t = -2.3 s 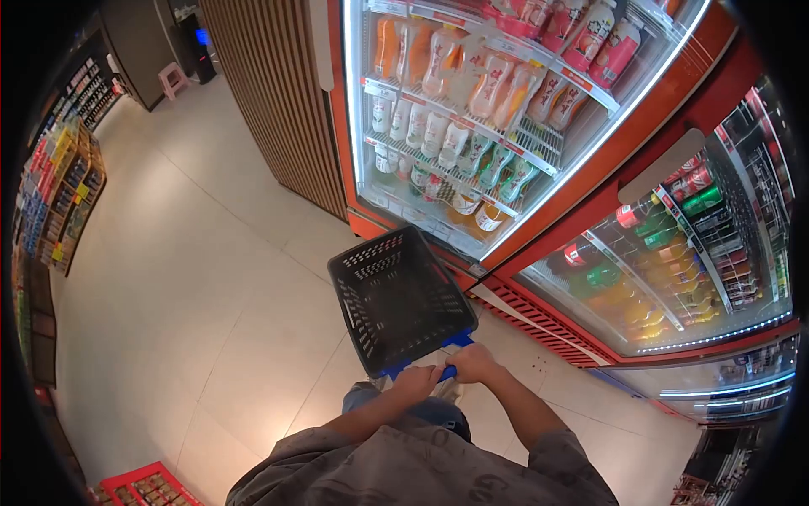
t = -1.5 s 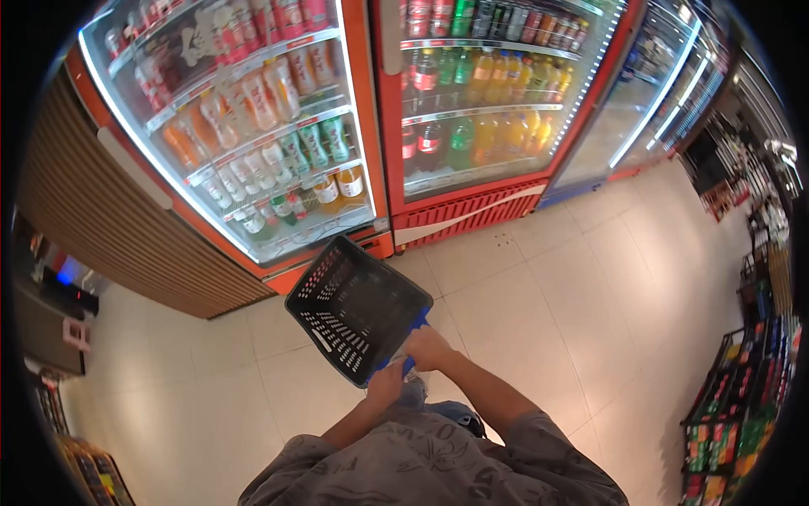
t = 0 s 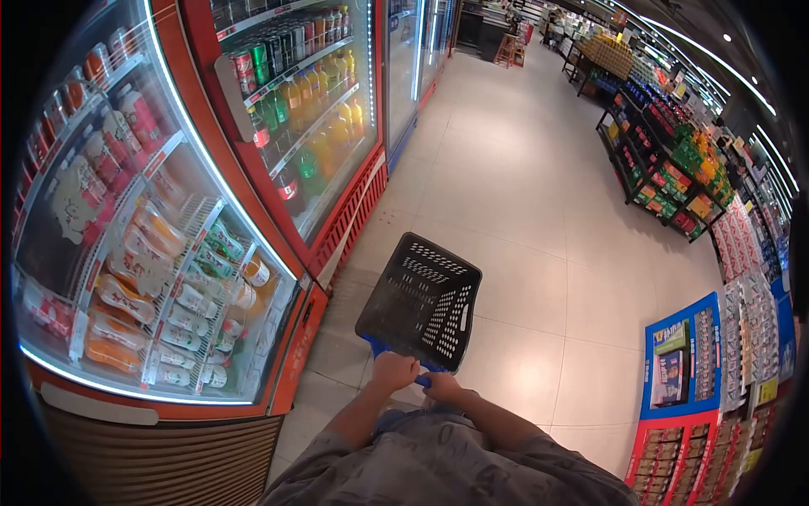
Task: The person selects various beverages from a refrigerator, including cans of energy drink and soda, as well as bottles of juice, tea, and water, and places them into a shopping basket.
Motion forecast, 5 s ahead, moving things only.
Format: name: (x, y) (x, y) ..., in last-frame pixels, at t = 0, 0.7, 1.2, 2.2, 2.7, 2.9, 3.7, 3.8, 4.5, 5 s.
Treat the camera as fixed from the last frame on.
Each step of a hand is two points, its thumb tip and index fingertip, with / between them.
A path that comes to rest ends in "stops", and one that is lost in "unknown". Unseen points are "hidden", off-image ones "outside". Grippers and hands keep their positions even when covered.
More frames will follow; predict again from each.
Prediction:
black shopping basket with blue handle: (421, 301) (383, 236) (416, 203) (442, 144) (457, 125) (459, 119) (458, 90) (459, 88) (469, 70) (470, 62)
left hand: (418, 363)/(408, 368) (355, 265)/(350, 274) (390, 234)/(382, 239) (430, 169)/(426, 169) (447, 145)/(443, 147) (448, 137)/(443, 139) (453, 103)/(450, 104) (453, 99)/(451, 101) (463, 80)/(461, 81) (465, 68)/(464, 70)
right hand: (424, 391)/(422, 380) (372, 294)/(371, 285) (395, 259)/(393, 254) (443, 175)/(444, 174) (460, 149)/(459, 150) (460, 143)/(460, 144) (464, 107)/(463, 108) (464, 104)/(464, 106) (473, 81)/(473, 83) (474, 72)/(473, 73)

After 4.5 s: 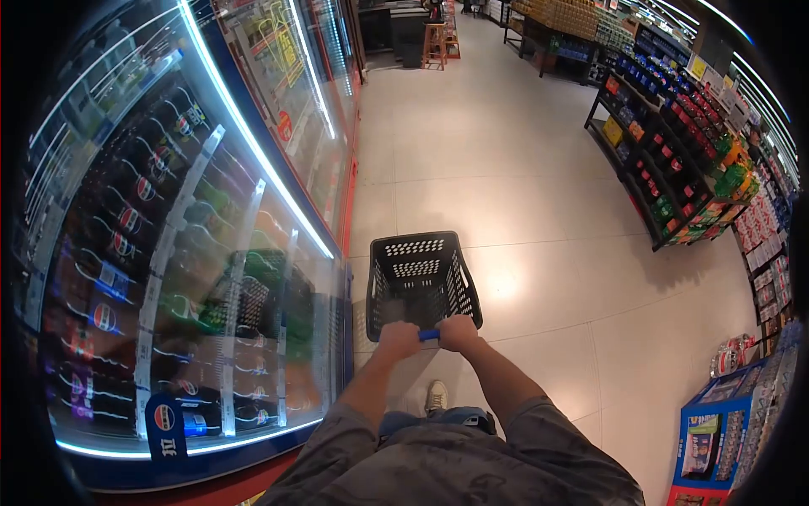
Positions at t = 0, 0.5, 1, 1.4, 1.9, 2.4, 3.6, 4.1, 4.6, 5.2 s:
black shopping basket with blue handle: (421, 283) (409, 208) (398, 158) (407, 123) (406, 99) (397, 80) (397, 49) (390, 42) (388, 42) (395, 44)
left hand: (417, 343)/(413, 340) (407, 257)/(404, 255) (401, 193)/(398, 196) (406, 152)/(402, 152) (407, 119)/(402, 122) (399, 94)/(398, 97) (397, 57)/(394, 59) (391, 48)/(390, 50) (395, 46)/(394, 48) (419, 43)/(418, 45)
right hand: (443, 340)/(442, 339) (429, 254)/(429, 254) (422, 193)/(422, 196) (421, 148)/(421, 150) (420, 117)/(419, 120) (413, 92)/(412, 95) (405, 57)/(405, 59) (400, 48)/(399, 50) (403, 46)/(402, 47) (422, 43)/(421, 45)

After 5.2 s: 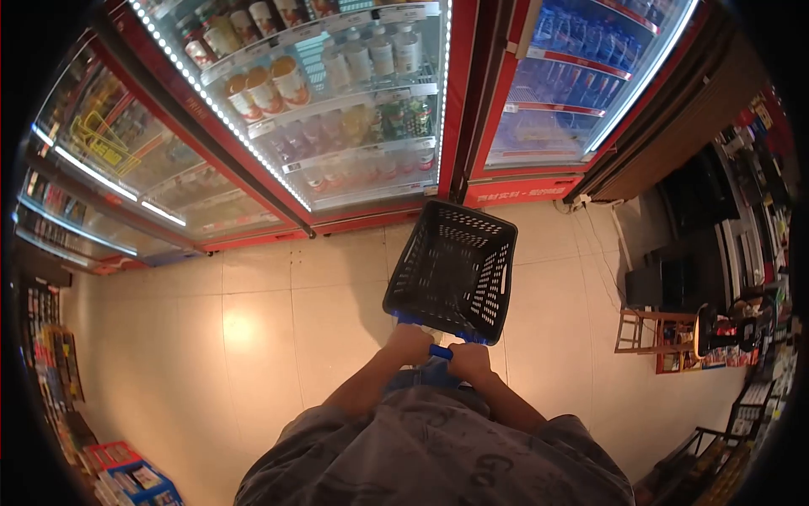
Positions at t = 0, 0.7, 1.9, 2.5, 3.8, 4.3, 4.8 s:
black shopping basket with blue handle: (453, 271) (450, 301) (419, 288) (397, 286) (287, 289) (257, 285) (246, 286)
red-framed Nongfu Spring glass fridge door: (335, 101) (335, 101) (335, 101) (335, 101) (335, 101) (335, 101) (314, 37)
left hand: (425, 355)/(421, 348) (472, 421)/(465, 417) (516, 320)/(505, 325) (490, 298)/(478, 307) (290, 288)/(301, 298) (239, 288)/(249, 296) (223, 284)/(231, 292)
right hand: (450, 361)/(453, 355) (495, 416)/(491, 408) (530, 291)/(521, 281) (489, 287)/(482, 281) (308, 262)/(304, 264) (205, 153)/(204, 150) (204, 146)/(208, 144)

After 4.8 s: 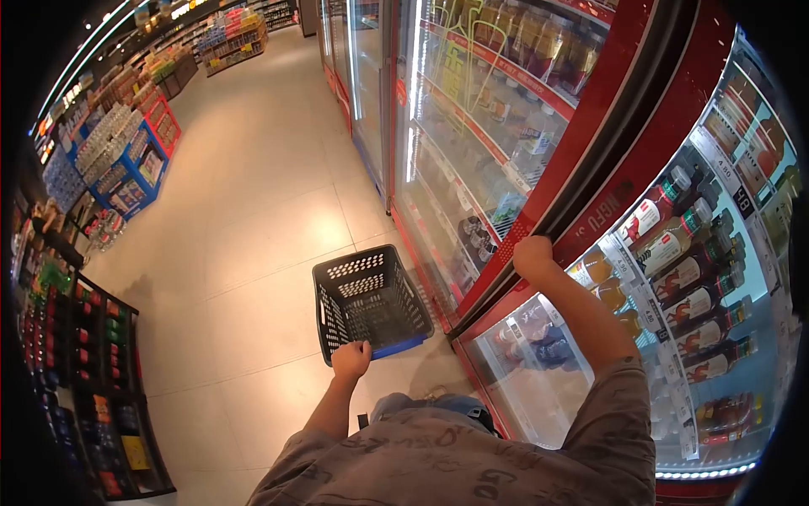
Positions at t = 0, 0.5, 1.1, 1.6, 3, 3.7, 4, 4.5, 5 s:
red-framed Nongfu Spring glass fridge door: (657, 297) (693, 287) (705, 306) (701, 361) hidden hidden hidden hidden hidden
left hand: (366, 344)/(362, 350) (372, 323)/(371, 335) (410, 315)/(411, 306) (420, 338)/(425, 323) outside outside outside outside outside
right hand: (521, 257)/(524, 258) (548, 231)/(560, 238) (537, 227)/(543, 234) (464, 299)/(470, 299) outside outside outside outside outside

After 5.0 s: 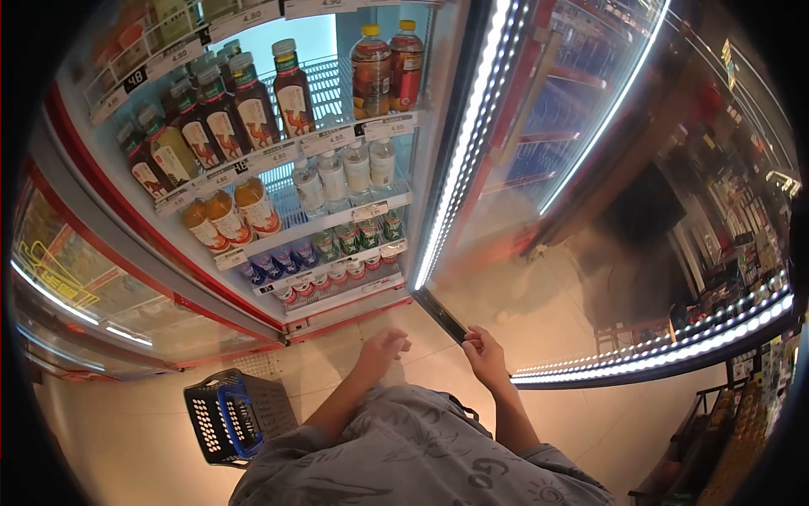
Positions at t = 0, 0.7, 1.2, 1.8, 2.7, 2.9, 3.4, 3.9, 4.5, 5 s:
yellow tea bottle with white and orange label: (257, 206) (257, 206) (255, 205) (269, 215) (256, 308) (248, 327) (257, 344) (249, 345) (253, 391) (246, 416)
dark tea bottle with green neck and camel label: (292, 91) (292, 91) (292, 91) (292, 91) (292, 91) (292, 91) (292, 91) (291, 89) (338, 96) (244, 327)
left hand: (400, 341)/(404, 337) (270, 345)/(274, 341) (255, 338)/(258, 334) (266, 337)/(268, 334) (215, 307)/(234, 283) (219, 323)/(230, 303) (225, 333)/(233, 316) (220, 336)/(234, 305) (223, 387)/(222, 366) (211, 441)/(217, 403)
right hand: (468, 343)/(472, 327) (337, 285)/(335, 269) (252, 206)/(257, 174) (259, 226)/(260, 192) (223, 301)/(221, 255) (220, 324)/(211, 276) (240, 261)/(229, 237) (273, 98)/(308, 63) (316, 108)/(351, 78) (230, 327)/(233, 308)

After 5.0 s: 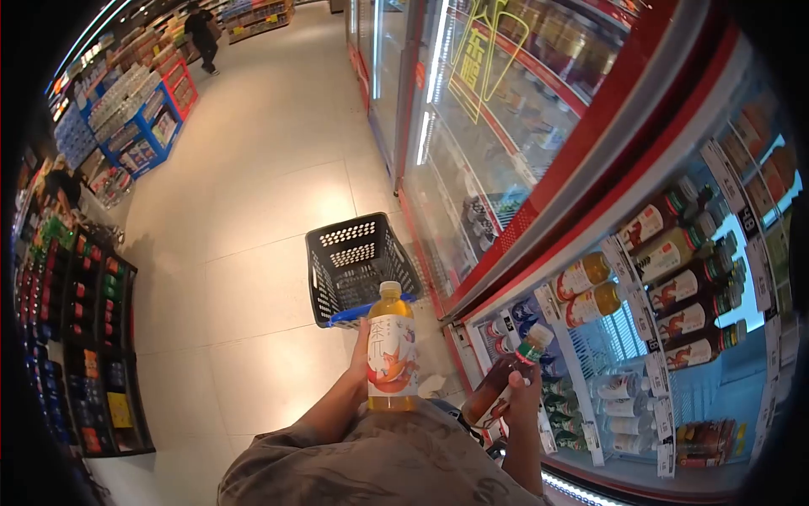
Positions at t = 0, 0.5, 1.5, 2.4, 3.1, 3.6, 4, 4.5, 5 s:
yellow tea bottle with white and orange label: (392, 350) (330, 297) (330, 272) (345, 271) (350, 272) (372, 297) stops
dark tea bottle with green neck and camel label: (506, 377) (411, 272) (372, 271) (391, 299) stops
left hand: (358, 315)/(407, 328) (302, 277)/(343, 281) (318, 263)/(332, 270) (352, 273)/(343, 270) (353, 280)/(347, 267) (349, 283)/(346, 282) (347, 273)/(345, 272) (372, 272)/(371, 268) (382, 315)/(384, 299)
right hand: (511, 375)/(520, 355) (393, 272)/(400, 257) (369, 269)/(373, 260) (391, 302)/(391, 298) (353, 272)/(357, 266) (373, 304)/(376, 297) (376, 300)/(378, 295) (420, 274)/(425, 267) (442, 364)/(443, 358)

